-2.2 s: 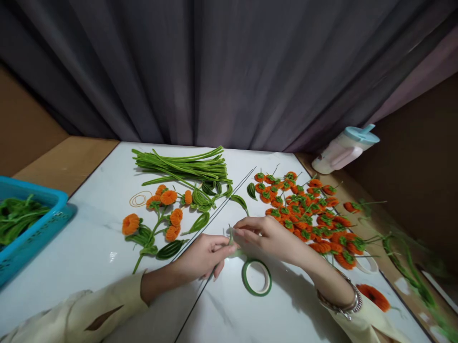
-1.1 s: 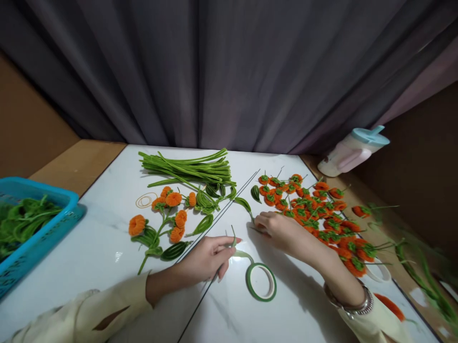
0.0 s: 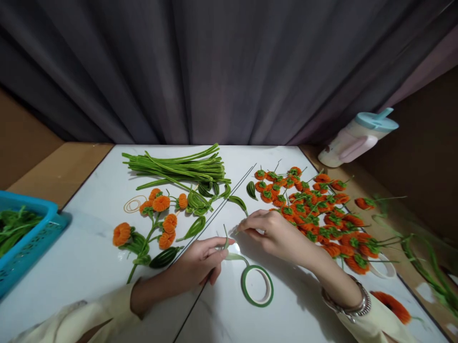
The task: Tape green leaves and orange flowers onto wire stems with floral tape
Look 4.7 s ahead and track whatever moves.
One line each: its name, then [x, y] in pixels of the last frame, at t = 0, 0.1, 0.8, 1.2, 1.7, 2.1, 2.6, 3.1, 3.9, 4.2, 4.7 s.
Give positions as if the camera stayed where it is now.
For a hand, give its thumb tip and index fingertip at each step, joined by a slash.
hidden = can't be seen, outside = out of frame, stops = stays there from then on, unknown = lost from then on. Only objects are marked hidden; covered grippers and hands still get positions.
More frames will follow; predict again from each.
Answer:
long green wire stem: [202, 290] [202, 290] [200, 293] [195, 295] [192, 293] [191, 295] [191, 296] [187, 295] stops
small green bud on thin wire: [235, 230] [235, 230] hidden hidden hidden hidden hidden [227, 234] [229, 235] [232, 227] [231, 230]
left hand: [229, 250]/[233, 242] [229, 250]/[233, 242] [231, 251]/[234, 249] [231, 246]/[224, 258] [229, 244]/[223, 256] [229, 244]/[228, 254] [229, 246]/[230, 251] [222, 240]/[230, 243] [221, 240]/[228, 244] [224, 240]/[232, 236] [217, 245]/[232, 231]

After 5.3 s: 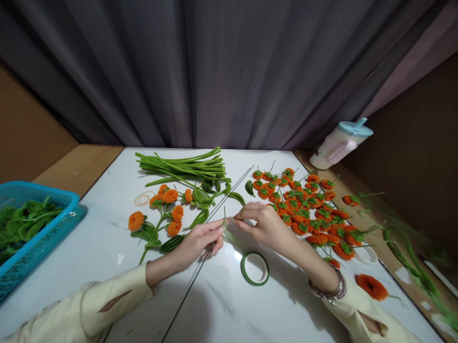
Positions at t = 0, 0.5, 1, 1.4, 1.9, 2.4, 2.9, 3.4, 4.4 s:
green floral tape roll: [255, 269] [255, 269] [255, 269] [255, 269] [255, 269] [249, 261] [247, 258] stops
small green bud on thin wire: [233, 218] [232, 220] [231, 222] [231, 221] [231, 221] [232, 216] [235, 220] [239, 217] [244, 215]
left hand: [226, 228]/[234, 221] [225, 227]/[233, 226] [226, 228]/[233, 232] [226, 229]/[233, 233] [227, 229]/[234, 233] [223, 222]/[230, 229] [225, 221]/[233, 229] [228, 223]/[231, 237] [229, 221]/[224, 234]
right hand: [235, 220]/[233, 226] [233, 222]/[233, 227] [232, 222]/[232, 229] [230, 223]/[230, 233] [230, 222]/[230, 233] [234, 213]/[225, 215] [222, 224]/[226, 215] [224, 219]/[220, 216] [229, 216]/[229, 221]

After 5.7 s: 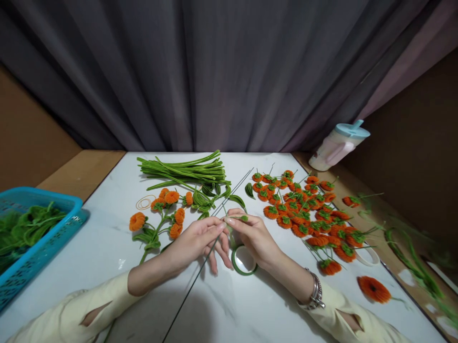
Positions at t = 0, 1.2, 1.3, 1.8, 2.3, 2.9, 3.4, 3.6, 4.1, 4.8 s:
small green bud on thin wire: [243, 219] [240, 218] [240, 217] [239, 215] [238, 211] [238, 213] [239, 216] [238, 216] [238, 218] [242, 219]
right hand: [227, 221]/[227, 222] [232, 218]/[229, 221] [233, 219]/[229, 221] [233, 216]/[231, 218] [232, 215]/[235, 212] [231, 217]/[234, 213] [229, 219]/[230, 222] [226, 223]/[228, 225] [224, 225]/[228, 222] [227, 218]/[234, 226]

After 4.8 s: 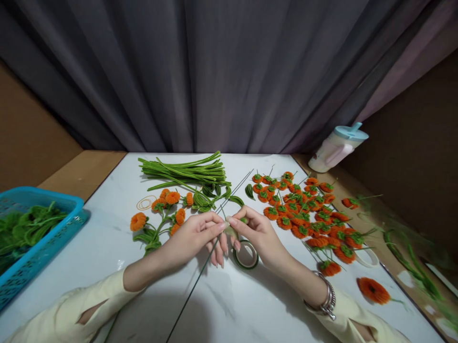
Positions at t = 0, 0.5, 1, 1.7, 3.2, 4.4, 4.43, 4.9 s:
left hand: [232, 223]/[228, 235] [230, 221]/[224, 233] [230, 218]/[223, 230] [230, 219]/[225, 233] [230, 240]/[223, 239] [230, 238]/[224, 237] stops
right hand: [228, 219]/[235, 226] [228, 219]/[226, 222] [230, 222]/[226, 218] [226, 225]/[226, 225] [225, 222]/[228, 230] stops

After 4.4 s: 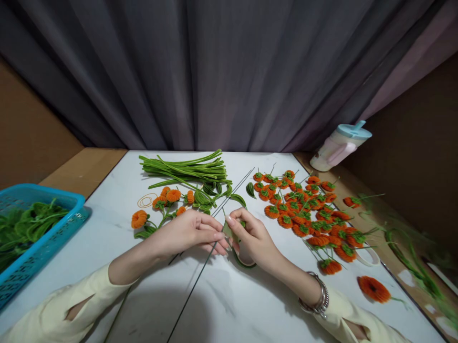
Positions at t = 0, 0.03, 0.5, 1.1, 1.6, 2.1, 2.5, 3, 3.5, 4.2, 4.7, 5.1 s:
right hand: [228, 217]/[229, 226] [228, 217]/[229, 226] [227, 217]/[230, 225] [228, 217]/[230, 225] [225, 225]/[229, 227] [229, 217]/[228, 223] [229, 215]/[228, 222] [227, 217]/[227, 223] [225, 226]/[230, 223] stops

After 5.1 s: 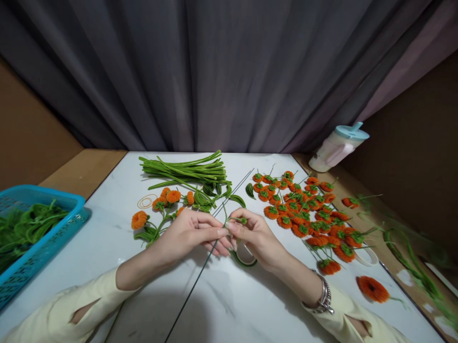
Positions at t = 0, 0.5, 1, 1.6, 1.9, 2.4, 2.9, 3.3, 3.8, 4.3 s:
long green wire stem: [203, 269] [202, 270] [207, 280] [202, 271] [203, 268] [203, 268] [203, 269] [203, 270] [201, 274] [200, 278]
small green bud on thin wire: [243, 220] [242, 220] [252, 232] [250, 221] [251, 216] [251, 217] [253, 221] [255, 222] [258, 225] [247, 221]
left hand: [231, 230]/[230, 239] [231, 233]/[230, 240] [234, 249]/[236, 257] [231, 233]/[232, 240] [231, 227]/[230, 238] [231, 226]/[230, 236] [232, 229]/[231, 240] [233, 230]/[233, 241] [230, 231]/[234, 245] [234, 233]/[232, 248]
right hand: [227, 224]/[230, 224] [229, 227]/[231, 223] [233, 242]/[225, 232] [232, 225]/[231, 229] [234, 222]/[230, 223] [232, 225]/[230, 226] [234, 223]/[232, 229] [232, 225]/[232, 227] [235, 228]/[234, 226] [237, 229]/[234, 228]

